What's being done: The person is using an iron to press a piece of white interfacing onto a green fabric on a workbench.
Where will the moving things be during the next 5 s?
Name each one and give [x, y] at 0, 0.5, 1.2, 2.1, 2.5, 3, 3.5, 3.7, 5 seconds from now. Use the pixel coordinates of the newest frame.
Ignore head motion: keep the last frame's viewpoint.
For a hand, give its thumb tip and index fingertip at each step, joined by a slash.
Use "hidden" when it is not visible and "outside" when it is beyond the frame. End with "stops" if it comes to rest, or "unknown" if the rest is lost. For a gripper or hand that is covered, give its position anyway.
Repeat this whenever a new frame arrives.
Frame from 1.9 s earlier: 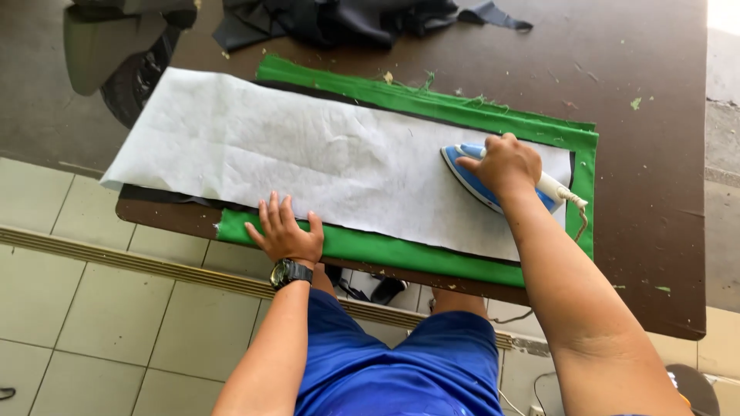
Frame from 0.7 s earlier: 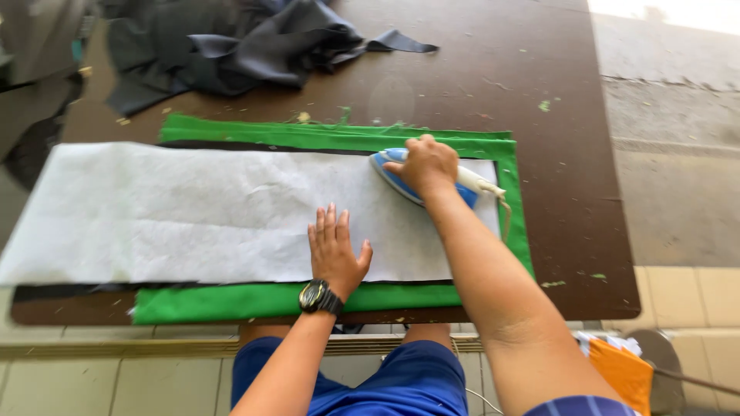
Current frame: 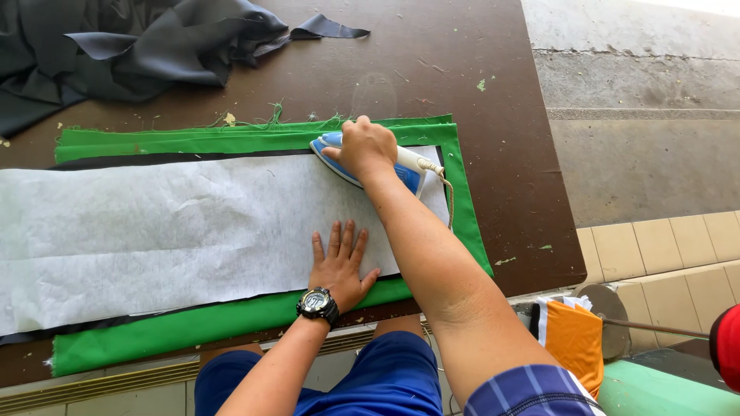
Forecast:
blue and white iron: [370, 163] [390, 192] [393, 162] [392, 157] [408, 187] [416, 179] [414, 162] [419, 172] [437, 152]
left hand: [379, 271]/[364, 231] [379, 280]/[366, 239] [378, 278]/[365, 235] [377, 277]/[365, 235] [383, 261]/[364, 219] [367, 190]/[347, 154] [366, 189]/[345, 152] [366, 189]/[346, 152] [362, 188]/[340, 157]
right hand: [325, 152]/[350, 137] [347, 185]/[371, 169] [346, 148]/[381, 137] [345, 145]/[379, 133] [365, 176]/[398, 165] [372, 163]/[405, 153] [372, 144]/[406, 134] [380, 156]/[413, 147] [398, 130]/[434, 129]

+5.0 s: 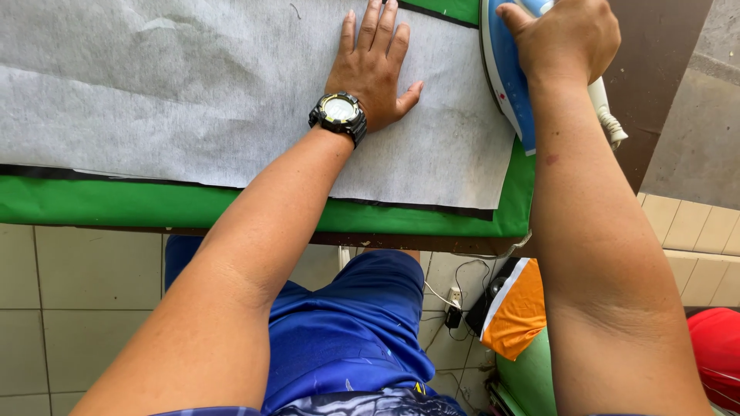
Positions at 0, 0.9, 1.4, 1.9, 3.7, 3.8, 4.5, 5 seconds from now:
blue and white iron: [536, 64] [533, 113] [542, 79] [547, 79] [421, 142] [414, 116] [374, 65] [321, 169]
white interfacing sheet: [173, 79] [173, 79] [173, 79] [173, 79] [174, 73] [174, 68] [145, 65] [171, 59]
left hand: [420, 86]/[405, 26] [417, 85]/[400, 27] [461, 144]/[461, 77] [480, 223]/[501, 173] outside outside outside outside
right hand: [498, 7]/[551, 25] [496, 63]/[546, 72] [508, 24]/[562, 42] [511, 22]/[563, 43] [360, 132]/[408, 118] [348, 96]/[400, 82] [307, 48]/[363, 27] [265, 169]/[309, 148]

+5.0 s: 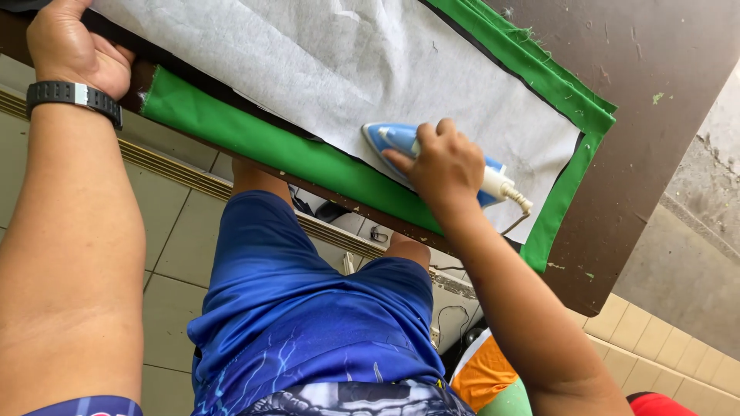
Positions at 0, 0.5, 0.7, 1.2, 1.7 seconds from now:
blue and white iron: [432, 162] [441, 120] [447, 101] [469, 136] [584, 228]
left hand: outside outside outside [244, 37]/[212, 4] [464, 208]/[469, 153]
right hand: [387, 149]/[427, 143] [392, 104]/[438, 100] [399, 77]/[444, 72] [424, 119]/[467, 117] [573, 197]/[603, 206]

